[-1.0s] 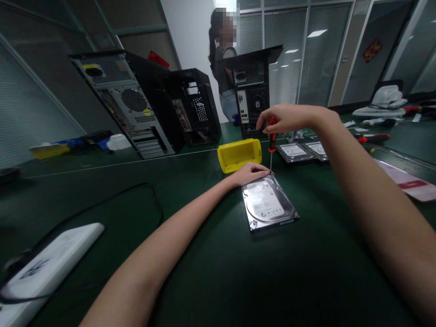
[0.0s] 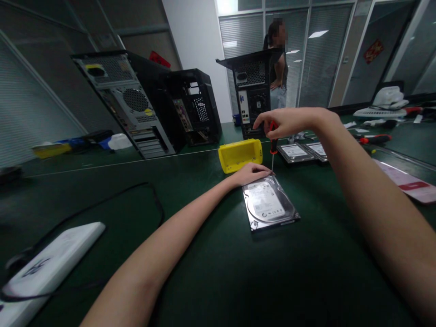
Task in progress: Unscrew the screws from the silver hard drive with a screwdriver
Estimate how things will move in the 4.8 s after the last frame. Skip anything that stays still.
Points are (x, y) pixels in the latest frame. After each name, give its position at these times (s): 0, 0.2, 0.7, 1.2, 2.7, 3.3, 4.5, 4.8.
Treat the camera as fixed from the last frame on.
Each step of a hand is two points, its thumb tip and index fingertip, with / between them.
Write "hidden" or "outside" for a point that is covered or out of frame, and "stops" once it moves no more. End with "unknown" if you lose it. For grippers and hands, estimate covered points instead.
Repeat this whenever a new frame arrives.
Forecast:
red and black screwdriver: (274, 146) (274, 146) (274, 145) (275, 143) (273, 139) (268, 140) (264, 141) (264, 141)
right hand: (268, 139)/(255, 130) (264, 140)/(260, 134) (268, 136)/(259, 132) (269, 134)/(261, 131) (268, 129)/(258, 125) (261, 135)/(250, 121) (254, 136)/(251, 126) (256, 137)/(252, 127)

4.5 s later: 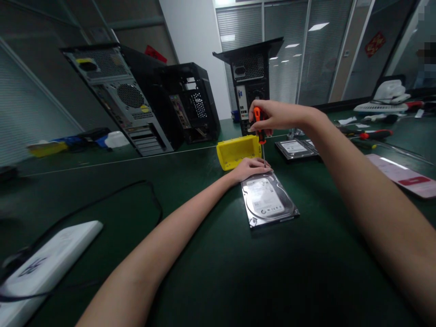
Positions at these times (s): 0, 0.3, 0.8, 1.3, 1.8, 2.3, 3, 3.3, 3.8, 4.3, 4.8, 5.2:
right hand: (252, 133)/(249, 122) (253, 134)/(249, 123) (260, 131)/(258, 123) (259, 134)/(255, 126) (257, 135)/(254, 126) (257, 138)/(254, 129) (257, 137)/(253, 129) (257, 137)/(254, 130) (258, 137)/(254, 130) (258, 138)/(258, 131) stops

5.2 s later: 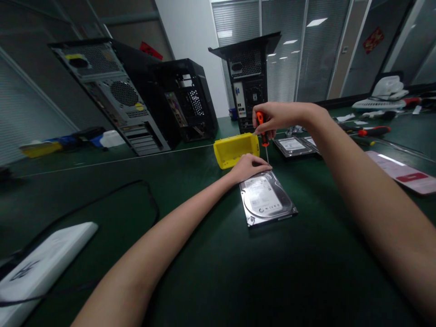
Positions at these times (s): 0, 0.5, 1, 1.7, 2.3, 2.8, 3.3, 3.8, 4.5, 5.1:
right hand: (255, 136)/(255, 128) (255, 135)/(255, 128) (254, 134)/(256, 127) (252, 128)/(257, 128) (256, 120)/(256, 129) (251, 123)/(251, 125) (248, 118)/(257, 130) (252, 123)/(253, 126) (253, 126)/(264, 129) (258, 120)/(260, 127)

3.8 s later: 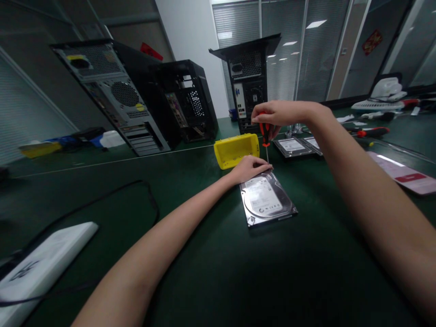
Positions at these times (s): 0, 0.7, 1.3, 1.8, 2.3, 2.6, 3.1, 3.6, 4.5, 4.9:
left hand: (271, 167)/(273, 170) (271, 166)/(274, 169) (271, 166)/(273, 170) (271, 166)/(273, 170) (272, 167)/(274, 170) (272, 165)/(273, 170) (267, 154)/(274, 170) (268, 155)/(273, 170) (269, 156)/(273, 170) (271, 164)/(273, 170)
right hand: (252, 123)/(253, 127) (254, 126)/(264, 129) (258, 120)/(260, 128) (258, 122)/(265, 131) (259, 120)/(268, 130) (256, 121)/(270, 130) (252, 119)/(261, 121) (255, 115)/(260, 127) (251, 121)/(266, 130) (257, 119)/(265, 131)

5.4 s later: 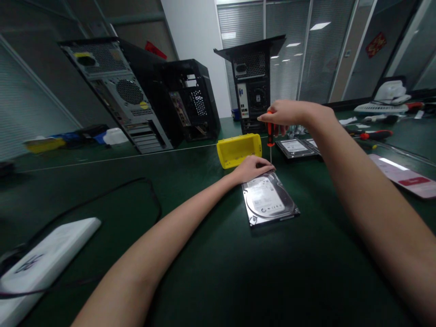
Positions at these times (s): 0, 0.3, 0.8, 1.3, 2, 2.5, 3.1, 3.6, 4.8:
red and black screwdriver: (270, 139) (273, 139) (273, 139) (271, 140) (271, 138) (290, 114) (301, 119) (298, 121) (295, 127)
left hand: (274, 168)/(276, 170) (273, 168)/(276, 170) (273, 168)/(275, 170) (274, 168)/(275, 170) (274, 166)/(270, 168) (240, 159)/(240, 159) (236, 158)/(239, 155) (249, 154)/(249, 154) (246, 156)/(244, 159)
right hand: (258, 121)/(271, 129) (262, 120)/(275, 129) (262, 120)/(275, 125) (257, 126)/(268, 133) (257, 124)/(269, 130) (281, 95)/(292, 106) (298, 105)/(298, 113) (297, 108)/(296, 115) (293, 117)/(294, 122)

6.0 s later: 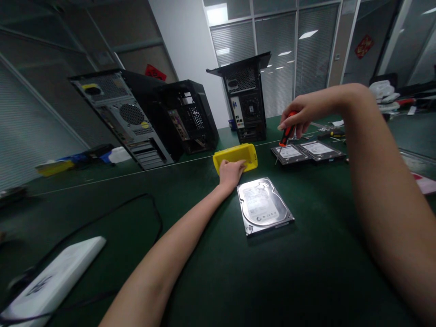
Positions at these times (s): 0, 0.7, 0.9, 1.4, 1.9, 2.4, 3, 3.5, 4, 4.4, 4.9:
red and black screwdriver: (284, 139) (284, 138) (282, 138) (287, 142) (290, 143) (289, 144) (289, 144) (289, 145) (288, 145) (280, 154) (279, 152)
silver hard drive: (264, 205) (264, 205) (264, 205) (264, 205) (265, 206) (264, 205) (265, 205) (264, 204) (259, 191) (257, 186) (252, 183)
left hand: (245, 167)/(246, 161) (246, 167)/(247, 167) (249, 168)/(249, 168) (276, 186)/(281, 185) (290, 215)/(299, 219) (288, 217)/(298, 219) (288, 227)/(301, 222) (281, 232)/(301, 220) (271, 212)/(288, 201) (270, 202)/(283, 191) (270, 195)/(276, 187)
right hand: (278, 130)/(281, 135) (277, 129)/(280, 132) (277, 129)/(279, 133) (279, 130)/(284, 135) (283, 132)/(290, 135) stops

